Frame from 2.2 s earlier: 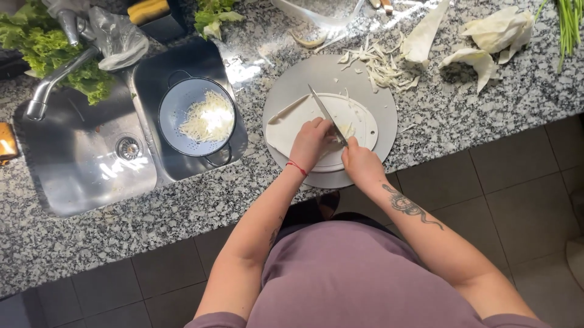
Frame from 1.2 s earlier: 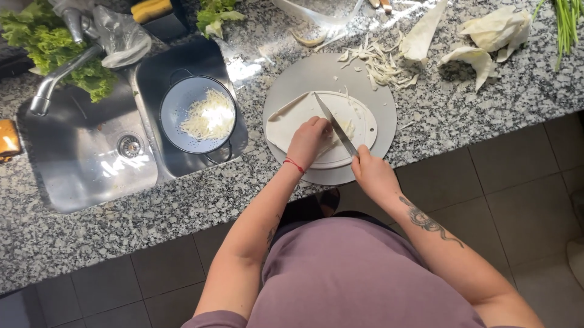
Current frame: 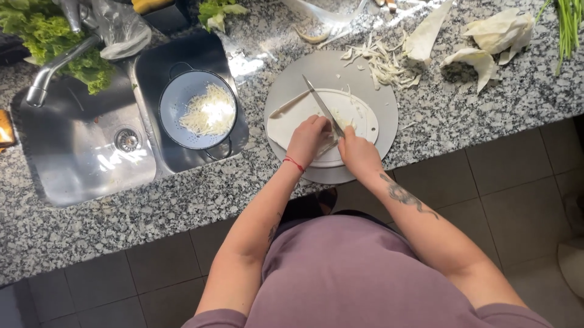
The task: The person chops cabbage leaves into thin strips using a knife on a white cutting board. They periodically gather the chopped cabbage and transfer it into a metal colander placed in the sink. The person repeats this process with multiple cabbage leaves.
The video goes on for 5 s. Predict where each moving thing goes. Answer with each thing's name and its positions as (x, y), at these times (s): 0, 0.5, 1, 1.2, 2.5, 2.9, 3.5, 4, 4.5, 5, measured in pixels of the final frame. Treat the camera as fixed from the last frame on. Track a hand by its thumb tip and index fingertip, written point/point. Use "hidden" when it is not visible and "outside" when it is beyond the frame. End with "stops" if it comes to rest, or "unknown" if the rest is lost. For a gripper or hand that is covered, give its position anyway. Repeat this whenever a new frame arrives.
black-handled kitchen knife: (332, 121) (335, 132) (353, 138) (346, 134) (338, 132) (345, 142) (345, 134) (332, 131) (341, 141) (348, 153)
chopped cabbage strips: (333, 131) (340, 130) (344, 121) stops
right hand: (344, 144)/(348, 147) (343, 151)/(348, 155) (363, 160)/(368, 163) (354, 153)/(361, 156) (347, 153)/(353, 153) (355, 161)/(360, 163) (354, 154)/(360, 156) (342, 150)/(347, 149) (349, 160)/(355, 163) (359, 172)/(365, 175)

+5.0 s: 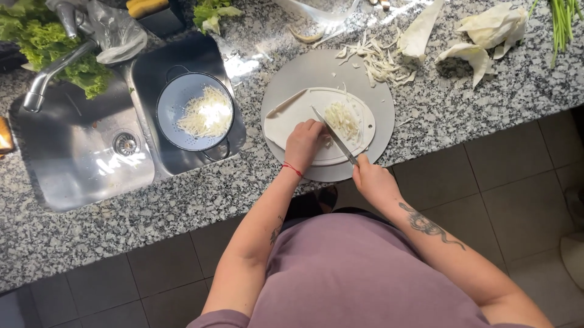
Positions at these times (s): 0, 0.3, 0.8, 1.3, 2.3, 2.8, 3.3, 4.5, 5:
black-handled kitchen knife: (344, 149) (343, 138) (337, 142) (339, 148) (360, 138) (399, 147) (436, 157) (165, 156) (181, 147)
white cutting board: (319, 126) (319, 126) (319, 126) (319, 126) (319, 126) (319, 126) (322, 126) (136, 141) (123, 143)
chopped cabbage strips: (340, 121) (341, 121) (341, 121) (340, 119) (339, 122) (342, 121) (341, 122) (174, 125) (205, 113)
left hand: (328, 137)/(322, 132) (327, 138)/(323, 134) (326, 140)/(324, 137) (324, 141)/(322, 138) (321, 138)/(332, 125) (327, 111)/(340, 91) (293, 100)/(291, 94) (76, 129)/(76, 133) (55, 127)/(51, 131)
right hand: (356, 168)/(361, 170) (354, 158)/(359, 160) (347, 159)/(351, 163) (351, 168)/(356, 170) (369, 157)/(378, 150) (417, 176)/(423, 162) (437, 168)/(441, 164) (182, 165)/(181, 155) (185, 160)/(186, 150)

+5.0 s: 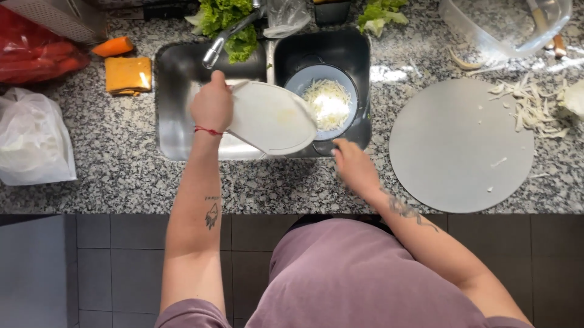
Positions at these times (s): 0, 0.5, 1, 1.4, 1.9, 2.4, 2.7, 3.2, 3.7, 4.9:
black-handled kitchen knife: (332, 139) (497, 146) outside outside outside outside outside (484, 149) (476, 129) (414, 95)
white cutting board: (267, 117) (402, 153) (435, 153) stops
left hand: (227, 87)/(221, 90) (362, 123)/(357, 124) (429, 132)/(432, 117) (502, 190)/(513, 164) (531, 170)/(527, 171) (571, 185)/(567, 184) (450, 147)/(448, 148) (340, 109)/(308, 100) (343, 108)/(314, 93) (330, 89)/(339, 93)
right hand: (334, 153)/(333, 143) (486, 174)/(487, 165) outside outside outside outside outside (488, 184)/(491, 170) (481, 166)/(487, 156) (417, 137)/(422, 115)

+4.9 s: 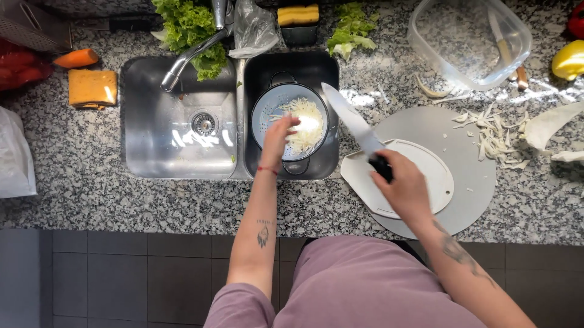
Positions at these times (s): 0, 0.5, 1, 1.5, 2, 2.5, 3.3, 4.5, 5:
black-handled kitchen knife: (365, 137) (321, 134) (380, 170) (438, 193) (459, 215) (550, 207) (559, 202) stops
wedge-shaped cabbage leaf: (551, 125) (551, 125) (551, 125) (551, 125) (551, 125) (551, 125) outside outside outside
curled cabbage leaf: (568, 156) (568, 156) (568, 156) (568, 156) (568, 156) (568, 156) outside outside outside
left hand: (293, 118)/(303, 121) (341, 140)/(336, 151) (298, 120)/(300, 124) (298, 120)/(292, 128) (335, 127)/(336, 108) (504, 149)/(521, 138) outside outside outside
right hand: (374, 174)/(377, 153) (340, 172)/(345, 159) (394, 207)/(402, 194) (446, 233)/(463, 224) (489, 250)/(501, 235) outside outside outside outside

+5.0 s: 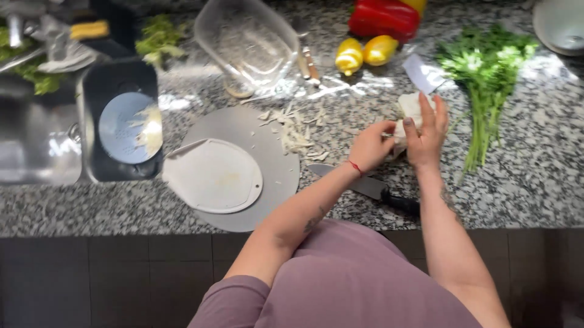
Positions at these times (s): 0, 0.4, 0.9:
small curved cabbage scrap: (239, 93) (239, 93) (265, 112)
left hand: (393, 139)/(394, 125) (227, 118)/(228, 98) (261, 113)/(263, 116)
right hand: (408, 115)/(423, 94) (376, 178)/(391, 158) (388, 212)/(394, 201)

